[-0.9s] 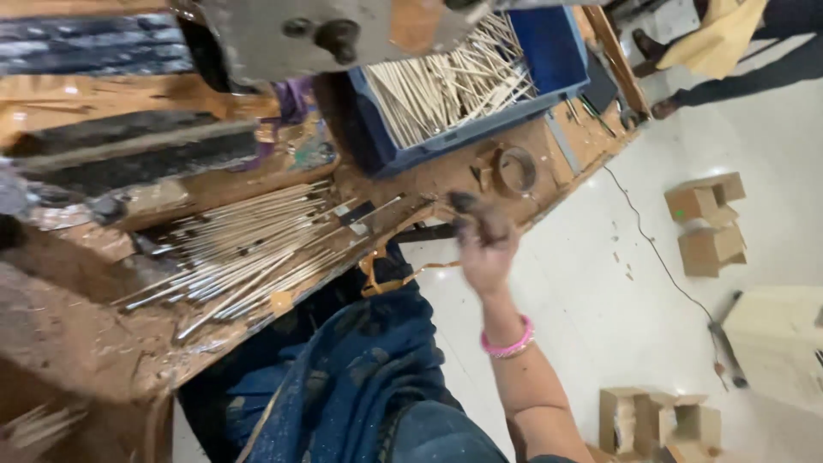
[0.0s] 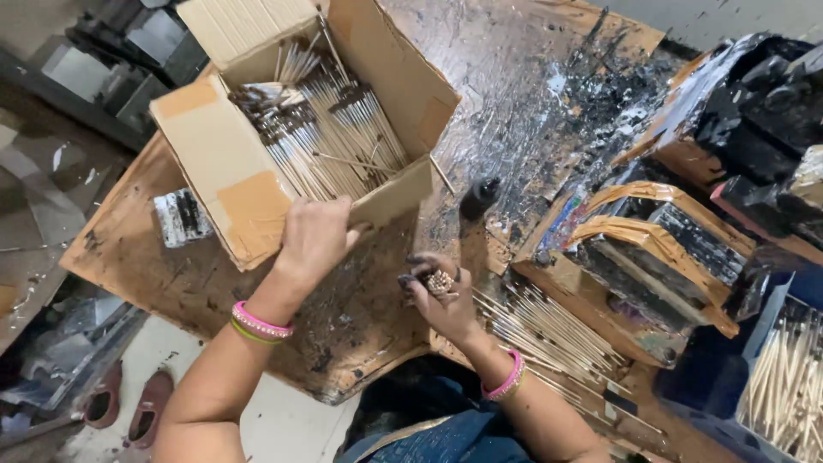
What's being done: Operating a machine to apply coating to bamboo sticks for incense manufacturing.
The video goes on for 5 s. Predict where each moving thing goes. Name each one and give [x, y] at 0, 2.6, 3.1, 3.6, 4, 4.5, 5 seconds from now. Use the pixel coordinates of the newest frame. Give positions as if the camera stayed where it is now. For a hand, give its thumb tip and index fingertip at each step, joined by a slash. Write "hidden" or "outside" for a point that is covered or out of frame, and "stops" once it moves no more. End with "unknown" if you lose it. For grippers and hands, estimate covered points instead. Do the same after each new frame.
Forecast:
open cardboard box: [306, 129] hidden hidden hidden [348, 180] stops
bundle of wooden sticks: [438, 283] hidden hidden [438, 179] [432, 202] [420, 223] [451, 213]
right hand: [413, 281]/[414, 263] outside outside outside outside outside outside

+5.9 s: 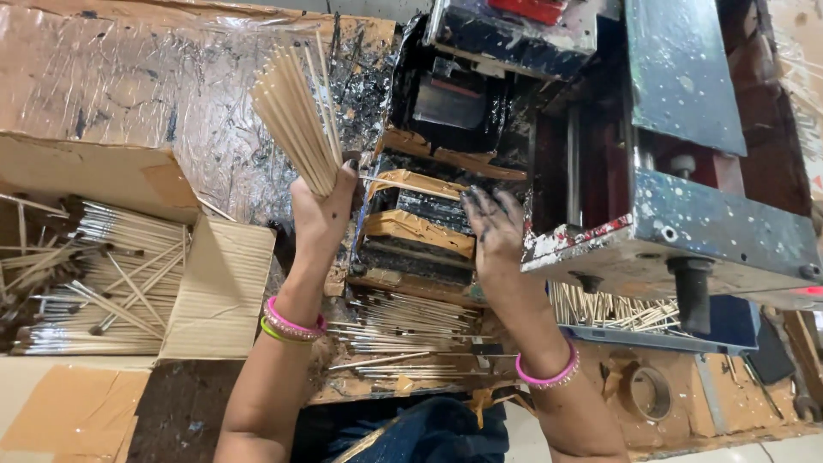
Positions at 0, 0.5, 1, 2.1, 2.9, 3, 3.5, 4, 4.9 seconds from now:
bundle of wooden sticks: [300, 126] [311, 125] [230, 230] [302, 111] [247, 291] [373, 308] [288, 112] [310, 115] [385, 278]
thin wooden stick: [418, 186] [383, 181] [476, 290] hidden hidden hidden hidden hidden hidden
thin wooden stick: hidden hidden hidden hidden [353, 269] [440, 311] [412, 175] [378, 179] hidden
left hand: [348, 168]/[350, 185] [358, 169]/[362, 181] [301, 248]/[301, 247] [351, 162]/[349, 176] [297, 313]/[293, 313] [362, 328]/[373, 318] [340, 156]/[344, 161] [354, 165]/[356, 166] [365, 294]/[375, 278]
right hand: [483, 228]/[466, 200] [485, 242]/[490, 233] [532, 324]/[529, 307] [481, 237]/[474, 212] [540, 319]/[555, 298] [505, 335]/[508, 305] [484, 217]/[461, 189] [484, 234]/[492, 231] [480, 301]/[481, 276]

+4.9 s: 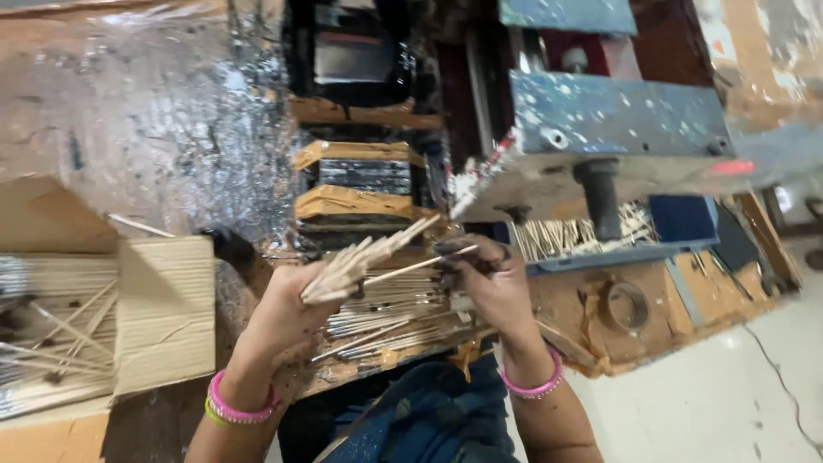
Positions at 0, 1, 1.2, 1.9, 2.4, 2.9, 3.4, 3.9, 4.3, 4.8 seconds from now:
bundle of wooden sticks: [354, 264] [236, 107] [231, 110] [313, 220] [236, 105] [239, 100] [260, 265] [229, 101] [249, 96] [238, 112]
thin wooden stick: [414, 266] [321, 157] hidden hidden hidden hidden hidden hidden hidden hidden
thin wooden stick: hidden hidden hidden [408, 249] [358, 156] [316, 150] hidden hidden hidden hidden
thin wooden stick: hidden hidden hidden hidden hidden hidden [346, 237] [363, 156] [371, 148] hidden
left hand: [337, 283]/[343, 265] [294, 148]/[293, 158] [288, 155]/[291, 164] [332, 254]/[337, 251] [291, 144]/[301, 149] [295, 141]/[301, 153] [298, 282]/[306, 277] [285, 145]/[288, 166] [303, 138]/[307, 141] [295, 151]/[302, 166]
right hand: [453, 267]/[450, 243] [458, 199]/[448, 179] [448, 182]/[438, 156] [471, 248]/[465, 232] [447, 197]/[415, 159] [449, 191]/[440, 169] [512, 268]/[523, 243] [441, 181]/[411, 153] [448, 201]/[437, 168] [452, 168]/[438, 136]

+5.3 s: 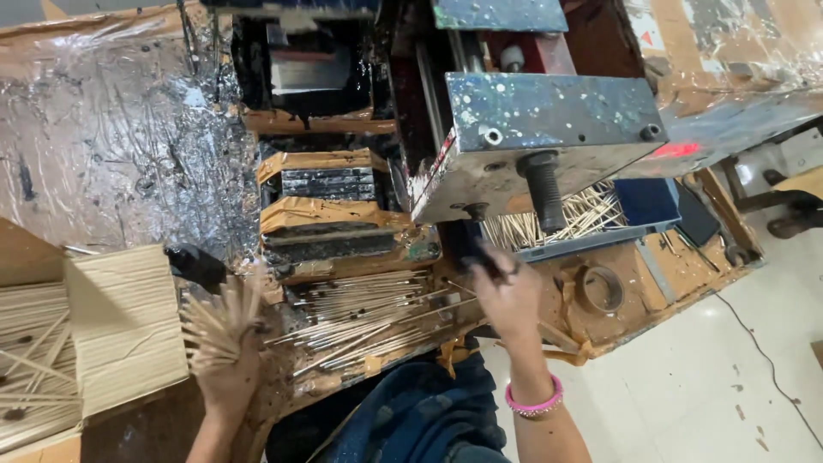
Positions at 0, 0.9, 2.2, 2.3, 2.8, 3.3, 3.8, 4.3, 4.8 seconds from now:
bundle of wooden sticks: [225, 322] [188, 134] [162, 160] [166, 131] [192, 128] [178, 173] [340, 293] [178, 152] [189, 136]
thin wooden stick: hidden hidden [311, 201] [310, 174] [285, 175] [336, 172] hidden hidden hidden
thin wooden stick: hidden hidden hidden hidden hidden hidden [392, 278] [317, 183] [274, 177]
left hand: [257, 330]/[256, 312] [256, 172]/[264, 181] [230, 196]/[243, 197] [239, 169]/[252, 178] [255, 168]/[262, 175] [241, 207]/[250, 195] [335, 305]/[336, 295] [245, 180]/[257, 197] [252, 171]/[254, 184]
right hand: [475, 265]/[482, 243] [407, 217]/[385, 182] [414, 227]/[385, 197] [402, 188]/[368, 168] [405, 208]/[399, 195] [406, 201]/[433, 212] [432, 268]/[425, 245] [382, 192]/[364, 175] [401, 206]/[391, 181]

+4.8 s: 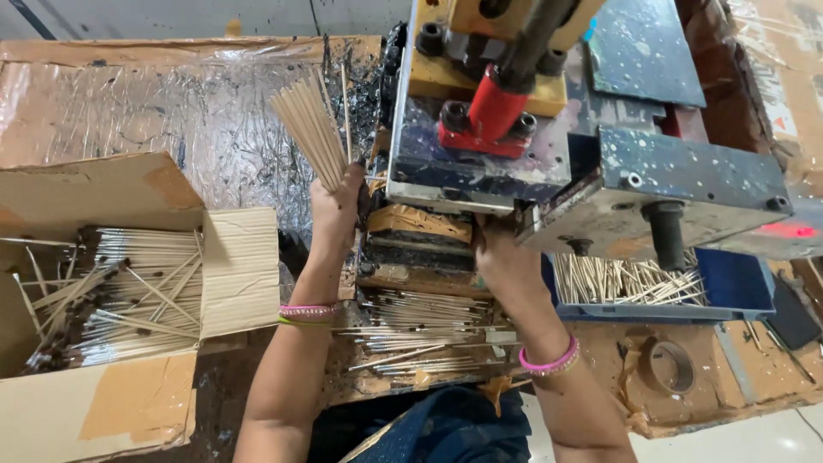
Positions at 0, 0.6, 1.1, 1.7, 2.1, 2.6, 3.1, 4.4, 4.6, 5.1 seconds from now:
bundle of wooden sticks: [315, 132] [313, 263] [296, 153] [319, 126] [321, 230] [396, 325] [314, 129] [392, 256] [297, 168] [308, 127]
thin wooden stick: hidden [406, 244] [406, 197] [378, 177] [423, 210] hidden hidden hidden hidden hidden
thin wooden stick: hidden hidden hidden hidden hidden [430, 305] [412, 180] hidden hidden hidden
thin wooden stick: hidden hidden hidden hidden hidden hidden hidden [445, 276] [408, 221] [412, 185]
left hand: [356, 170]/[354, 182] [345, 280]/[346, 270] [340, 184]/[349, 194] [359, 164]/[360, 173] [341, 248]/[344, 251] [377, 317]/[375, 301] [356, 157]/[361, 169] [381, 280]/[375, 279] [343, 204]/[352, 206] [353, 166]/[361, 165]
right hand: [482, 226]/[478, 201] [564, 282]/[573, 268] [478, 233]/[458, 203] [476, 221]/[472, 197] [492, 246]/[491, 232] [473, 314]/[472, 287] [478, 198]/[457, 179] [507, 274]/[508, 258] [481, 247]/[458, 222] [485, 237]/[467, 200]

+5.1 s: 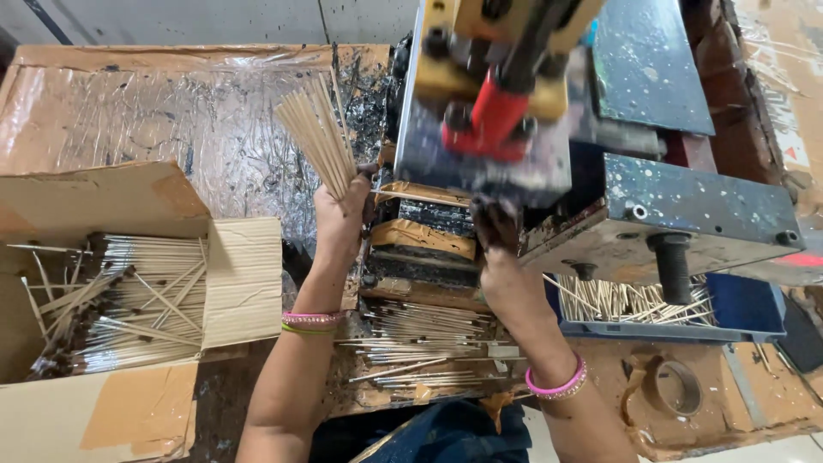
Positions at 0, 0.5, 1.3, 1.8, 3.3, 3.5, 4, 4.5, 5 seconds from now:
bundle of wooden sticks: [319, 139] [294, 175] [299, 294] [293, 304] [322, 140] [318, 146] [327, 146] [301, 287] [304, 174]
thin wooden stick: [422, 198] [415, 202] [405, 209] [522, 275] hidden hidden hidden hidden hidden
thin wooden stick: hidden hidden hidden hidden hidden hidden hidden [353, 263] [413, 227]
left hand: [363, 178]/[371, 177] [338, 202]/[341, 200] [322, 302]/[321, 298] [318, 312]/[313, 308] [366, 178]/[365, 193] [367, 183]/[366, 198] [368, 191]/[366, 201] [340, 299]/[345, 292] [344, 219]/[343, 227]
right hand: [495, 252]/[478, 215] [504, 240]/[503, 231] [475, 215]/[480, 197] [573, 292]/[569, 285] [491, 222]/[464, 197] [494, 229]/[480, 200] [489, 238]/[490, 223] [570, 306]/[580, 290] [480, 253]/[468, 234]

